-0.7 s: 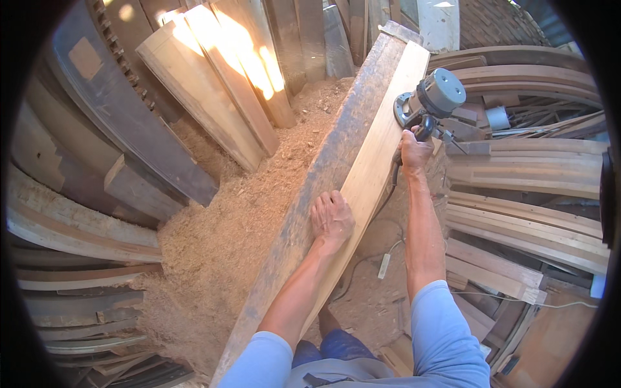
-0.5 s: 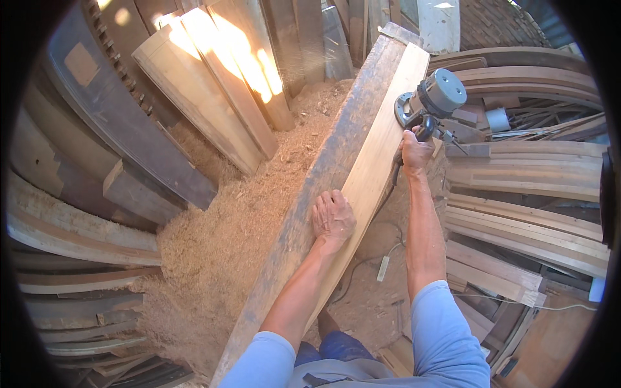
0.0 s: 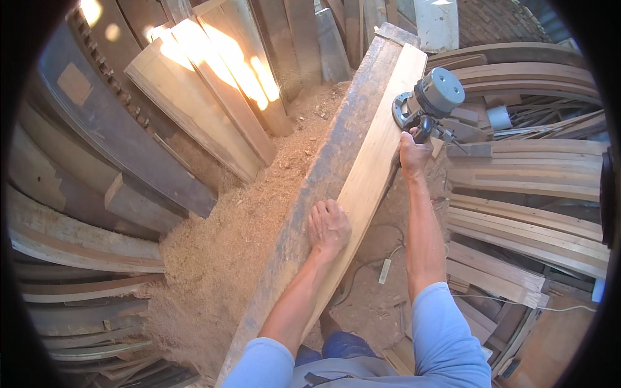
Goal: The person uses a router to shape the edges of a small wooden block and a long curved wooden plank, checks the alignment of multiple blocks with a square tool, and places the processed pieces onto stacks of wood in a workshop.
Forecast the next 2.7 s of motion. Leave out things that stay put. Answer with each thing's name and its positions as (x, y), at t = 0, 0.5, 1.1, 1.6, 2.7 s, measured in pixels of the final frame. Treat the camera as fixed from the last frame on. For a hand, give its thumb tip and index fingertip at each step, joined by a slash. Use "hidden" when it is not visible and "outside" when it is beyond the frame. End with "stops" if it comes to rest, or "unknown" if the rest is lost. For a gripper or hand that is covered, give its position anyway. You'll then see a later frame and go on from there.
gray electric wood router: (430, 102) (434, 96) (436, 82) (438, 72) (440, 60)
left hand: (342, 211)/(333, 209) (341, 213)/(333, 211) (339, 217)/(333, 216) (338, 219)/(332, 218) (333, 221)/(326, 221)
right hand: (405, 132)/(409, 131) (410, 121)/(412, 121) (414, 109)/(417, 107) (418, 97)/(420, 96) (424, 83)/(427, 80)

